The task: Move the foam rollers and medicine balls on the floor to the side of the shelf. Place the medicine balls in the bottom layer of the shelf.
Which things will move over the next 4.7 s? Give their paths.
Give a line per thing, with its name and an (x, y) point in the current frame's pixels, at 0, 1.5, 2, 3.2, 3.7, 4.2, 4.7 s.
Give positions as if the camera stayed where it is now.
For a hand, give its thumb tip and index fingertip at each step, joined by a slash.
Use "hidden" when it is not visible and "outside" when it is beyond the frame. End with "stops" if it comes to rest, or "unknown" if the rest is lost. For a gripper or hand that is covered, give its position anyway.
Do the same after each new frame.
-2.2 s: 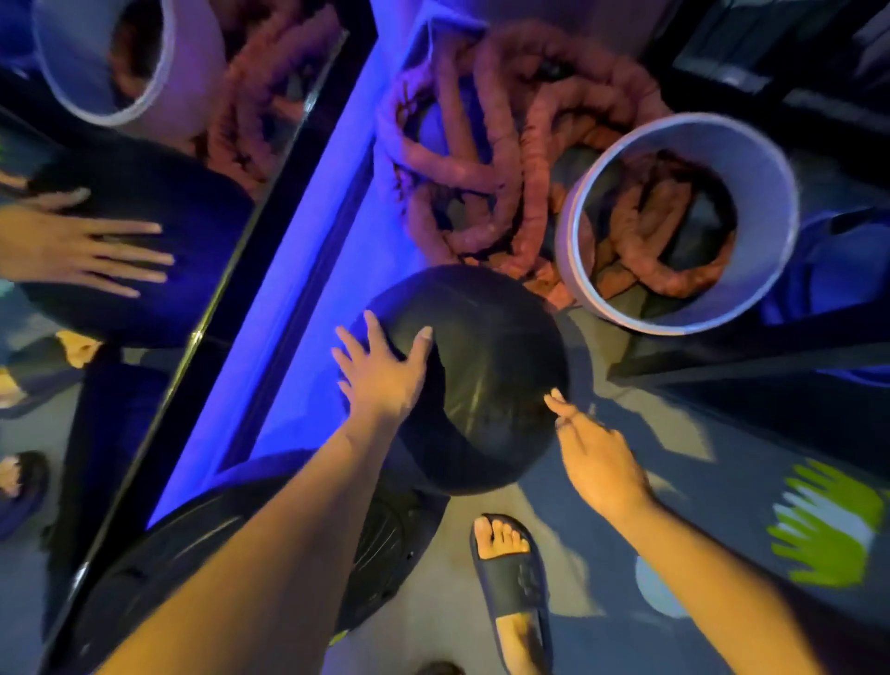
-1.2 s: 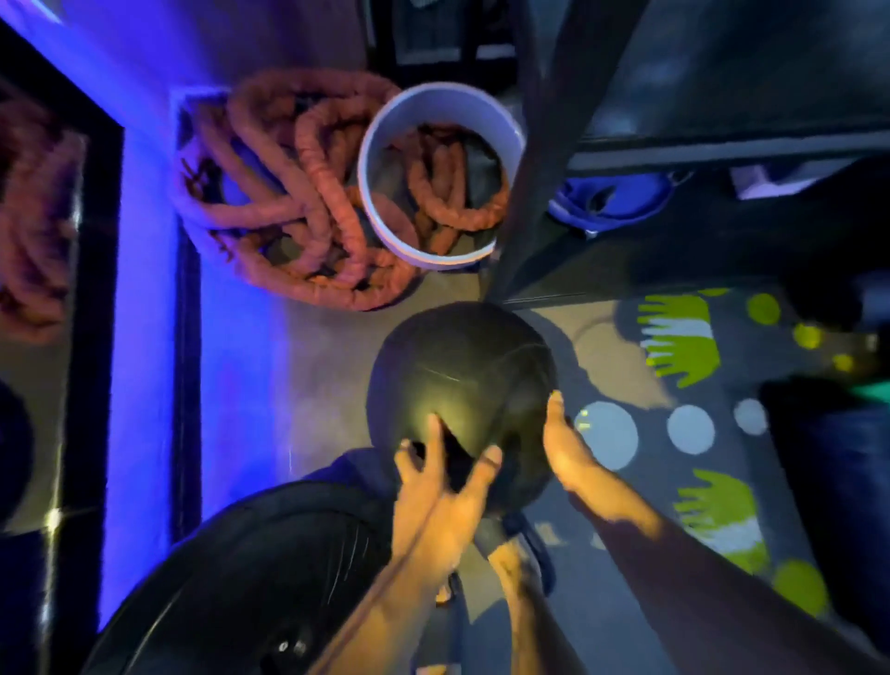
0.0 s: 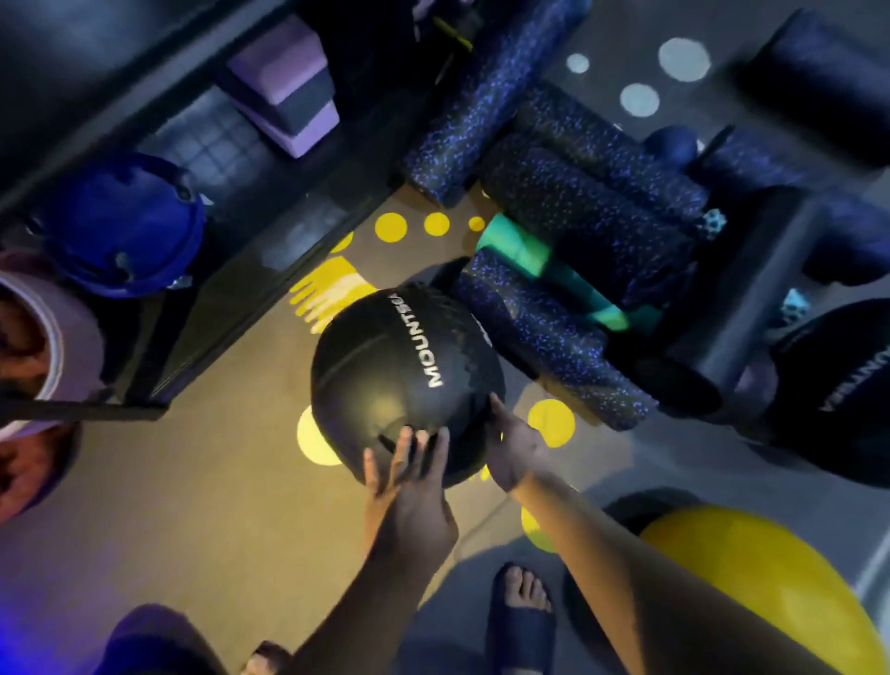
black 3 kg medicine ball: (406, 385) (523, 432) (523, 524) hidden hidden outside outside
left hand: (436, 509)/(440, 453) (414, 406)/(397, 414) (408, 439)/(427, 455) unknown
right hand: (492, 424)/(496, 397) (646, 388)/(637, 408) (660, 469)/(606, 479) unknown

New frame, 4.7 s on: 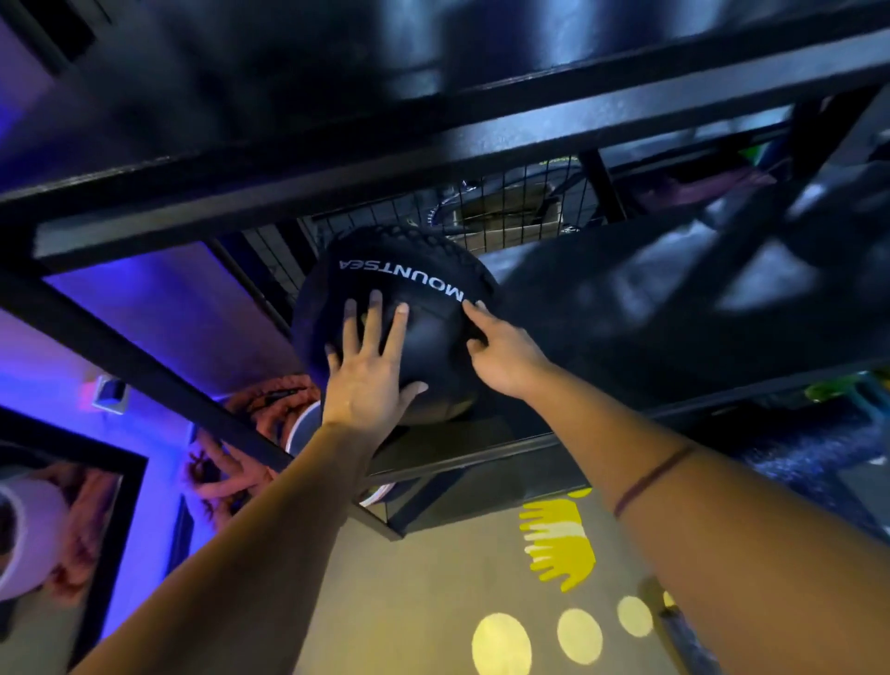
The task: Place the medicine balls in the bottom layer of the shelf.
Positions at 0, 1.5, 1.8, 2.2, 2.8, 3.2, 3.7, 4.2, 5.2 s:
black 3 kg medicine ball: (396, 323) (478, 340) (478, 340) (478, 340) (478, 340) (478, 340) (478, 340) (478, 340) (454, 326)
yellow and black 2 kg medicine ball: outside outside outside outside outside outside outside (853, 562) (704, 280)
left hand: (424, 381)/(396, 303) outside outside outside outside outside outside (776, 416)/(658, 405) (509, 342)/(487, 262)
right hand: (477, 336)/(468, 292) outside outside outside outside unknown

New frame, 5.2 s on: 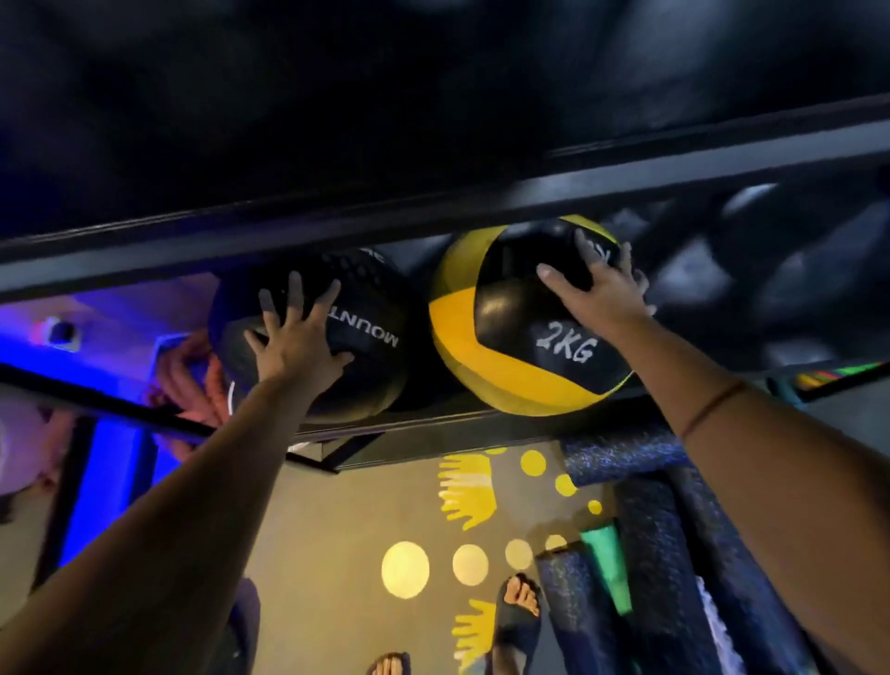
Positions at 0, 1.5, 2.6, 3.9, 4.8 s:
black 3 kg medicine ball: (313, 331) (268, 319) (271, 341) stops
yellow and black 2 kg medicine ball: (535, 313) (490, 294) (477, 292) stops
left hand: (350, 357)/(332, 280) (327, 377)/(308, 312) outside/(622, 658) outside outside
right hand: (540, 268)/(579, 233) (460, 312)/(481, 257) outside outside outside

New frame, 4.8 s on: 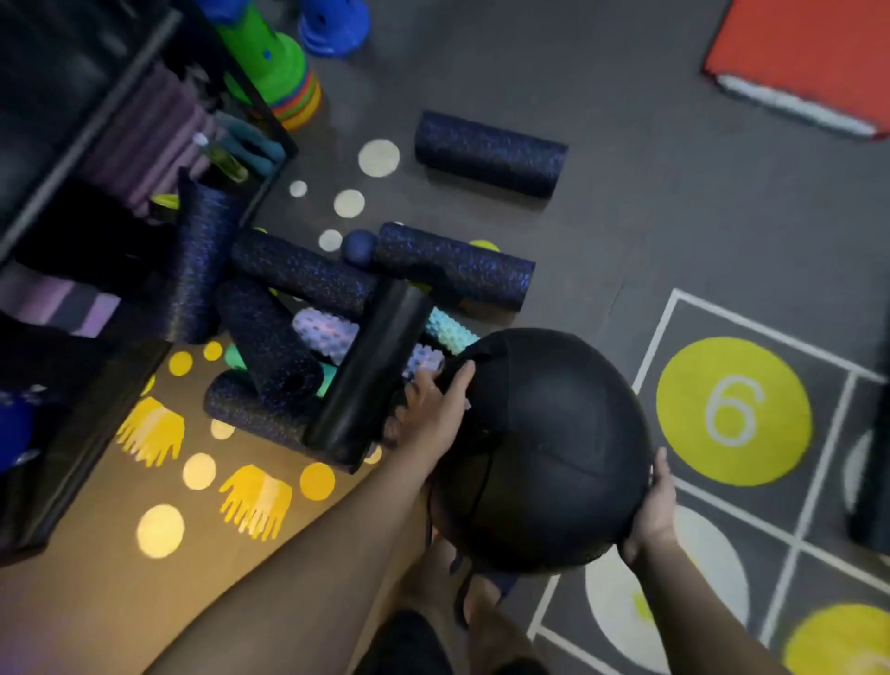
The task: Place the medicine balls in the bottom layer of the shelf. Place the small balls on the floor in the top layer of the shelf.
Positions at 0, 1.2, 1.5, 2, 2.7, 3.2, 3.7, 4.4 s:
large black medicine ball: (540, 450) outside outside outside outside outside outside hidden
left hand: (467, 355)/(436, 374) outside outside outside outside outside (165, 310)/(171, 291) (330, 336)/(332, 343)
right hand: (656, 448)/(609, 443) outside outside outside outside (78, 171)/(94, 154) (374, 237)/(373, 233) (402, 253)/(411, 258)

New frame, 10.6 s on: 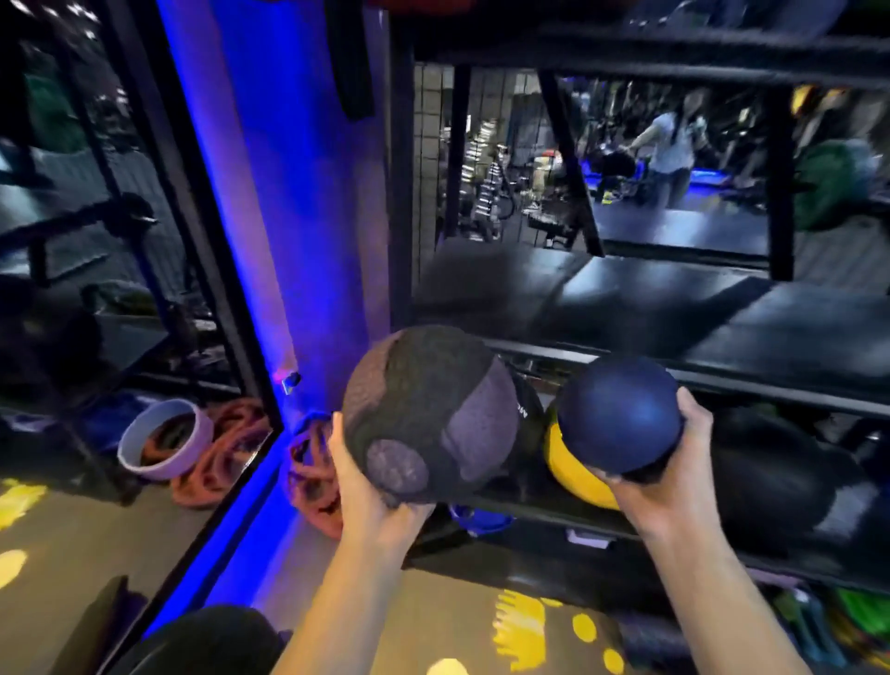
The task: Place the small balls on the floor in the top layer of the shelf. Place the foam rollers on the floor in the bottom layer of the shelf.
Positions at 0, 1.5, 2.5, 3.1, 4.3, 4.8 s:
small black and purple ball: (428, 413) (490, 261) (496, 247) (488, 248) hidden hidden
small dark blue ball: (620, 415) (554, 275) (566, 266) (557, 259) hidden hidden
left hand: (352, 416)/(393, 404) (483, 209)/(467, 211) (532, 238)/(515, 216) (501, 257)/(499, 226) outside outside
right hand: (676, 395)/(643, 381) (542, 265)/(555, 251) (560, 251)/(579, 236) (578, 294)/(614, 277) outside outside

